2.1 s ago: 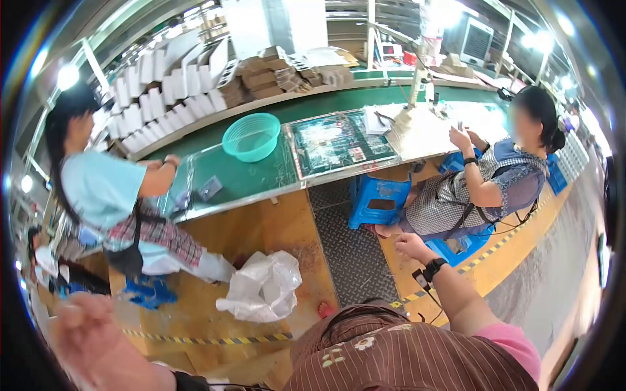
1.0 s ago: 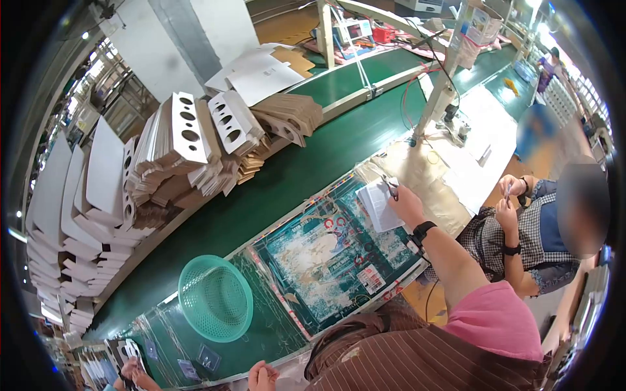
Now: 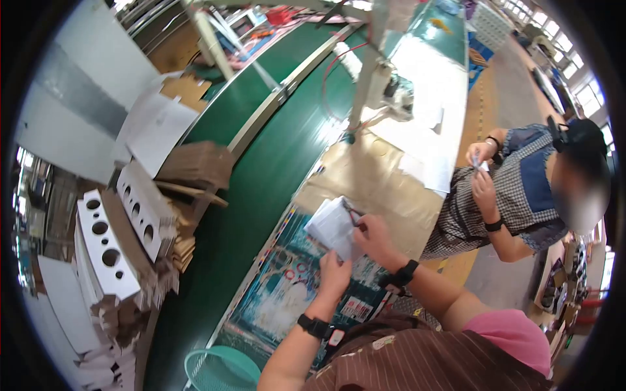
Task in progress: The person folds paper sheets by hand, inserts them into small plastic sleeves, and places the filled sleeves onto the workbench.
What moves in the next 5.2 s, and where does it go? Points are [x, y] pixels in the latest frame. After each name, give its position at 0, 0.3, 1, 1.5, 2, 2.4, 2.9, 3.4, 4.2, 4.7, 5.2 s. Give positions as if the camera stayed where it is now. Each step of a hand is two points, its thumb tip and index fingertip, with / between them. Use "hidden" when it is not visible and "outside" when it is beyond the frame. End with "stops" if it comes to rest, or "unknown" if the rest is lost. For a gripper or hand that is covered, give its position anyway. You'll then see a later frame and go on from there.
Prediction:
black-handled cutting pliers: [354, 214] [359, 222] [358, 219] [358, 219] [344, 224] [343, 231] stops
thin stack of printed paper sheets: [333, 229] [337, 229] [337, 228] [335, 226] [303, 256] [305, 323] [303, 333] [298, 340] [291, 349] [300, 335] [297, 342]
left hand: [346, 260]/[338, 251] [354, 259]/[336, 247] [350, 255]/[331, 243] [350, 248]/[329, 238] [301, 276]/[296, 270] [298, 337]/[293, 329] [301, 343]/[294, 334] [296, 349]/[292, 344] [286, 362]/[284, 356] [295, 356]/[288, 345] [299, 361]/[287, 353]
right hand: [356, 230]/[360, 225] [358, 232]/[362, 225] [358, 232]/[362, 226] [358, 233]/[362, 226] [353, 237]/[357, 227] [317, 313]/[305, 310] [320, 327]/[309, 327] [318, 333]/[306, 329] [312, 340]/[299, 343] [321, 325]/[305, 315] [317, 331]/[299, 318]

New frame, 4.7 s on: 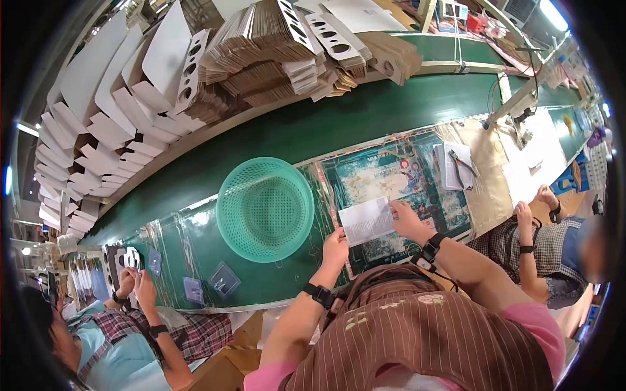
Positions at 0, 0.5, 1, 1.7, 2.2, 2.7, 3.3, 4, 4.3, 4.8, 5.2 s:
single printed paper sheet: hidden hidden [364, 218] [365, 217] [365, 216] [365, 216] [365, 216] [364, 217] [363, 216] [373, 205] [375, 213]
left hand: [341, 241]/[341, 228] [348, 244]/[342, 230] [355, 246]/[355, 233] [355, 236]/[354, 231] [355, 232]/[352, 230] [351, 229]/[347, 225] [355, 237]/[354, 229] [352, 231]/[344, 233] [352, 233]/[343, 233] [355, 218]/[351, 214] [364, 216]/[358, 214]
right hand: [397, 222]/[389, 205] [394, 221]/[390, 199] [387, 234]/[381, 223] [384, 223]/[383, 220] [386, 223]/[386, 221] [384, 218]/[385, 215] [388, 224]/[387, 218] [386, 218]/[388, 216] [385, 219]/[389, 215] [394, 194]/[394, 195] [380, 209]/[378, 197]

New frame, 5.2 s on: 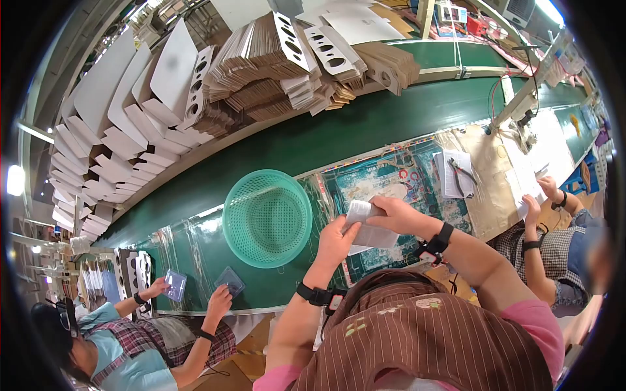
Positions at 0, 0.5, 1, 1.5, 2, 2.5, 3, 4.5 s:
single printed paper sheet: [368, 223] [354, 222] [354, 232] stops
left hand: [357, 226]/[352, 224] [347, 232]/[348, 224] [347, 257]/[346, 254] [344, 249]/[336, 250] [347, 250]/[336, 242] [369, 267]/[358, 244] unknown
right hand: [372, 219]/[372, 208] [372, 224]/[371, 223] [382, 237]/[381, 234] [377, 230]/[382, 229] [376, 230]/[380, 227] [375, 230]/[380, 227] [375, 230]/[381, 226] [372, 227]/[371, 225]

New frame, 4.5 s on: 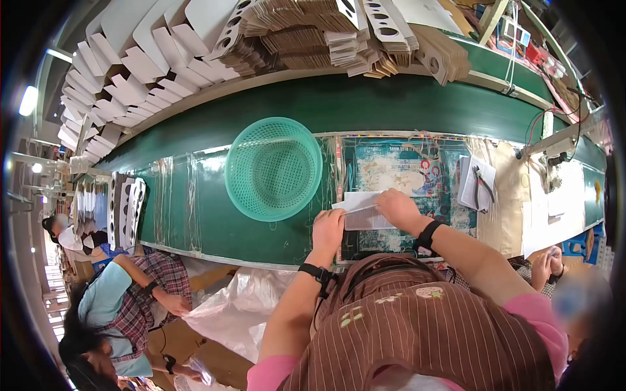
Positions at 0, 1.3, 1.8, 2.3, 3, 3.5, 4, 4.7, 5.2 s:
single printed paper sheet: [358, 203] [363, 195] [346, 189] [351, 198] [377, 227] [377, 237] [371, 222] [404, 321] hidden
left hand: [344, 219]/[343, 213] [366, 225]/[359, 197] [364, 226]/[355, 200] [347, 225]/[339, 204] [357, 237]/[349, 241] [368, 254]/[370, 261] [359, 243]/[349, 247] [397, 318]/[383, 311] unknown
right hand: [379, 208]/[379, 206] [374, 195]/[379, 192] [350, 186]/[347, 180] [361, 188]/[359, 185] [393, 229]/[402, 219] [393, 218]/[401, 217] [392, 211]/[386, 203] [412, 340]/[420, 336] unknown

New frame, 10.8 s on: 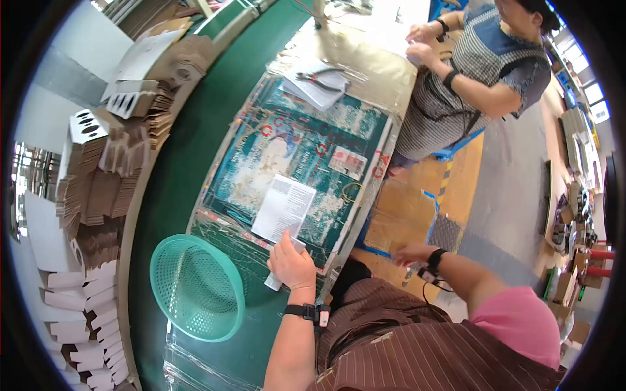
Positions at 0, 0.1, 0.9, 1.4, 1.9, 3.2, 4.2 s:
single printed paper sheet: [281, 273] [277, 275] [270, 272] [327, 221] [317, 206] [273, 193] [271, 204]
left hand: [297, 248]/[285, 233] [298, 248]/[285, 232] [293, 247]/[281, 232] [283, 234]/[303, 213] [267, 218]/[291, 216] [276, 218]/[282, 217] [276, 230]/[262, 224]
right hand: [393, 256]/[393, 260] [399, 228]/[399, 231] [345, 171]/[357, 166] [332, 225]/[344, 226] [320, 190]/[325, 195] [278, 165]/[271, 162] [297, 184]/[281, 180]

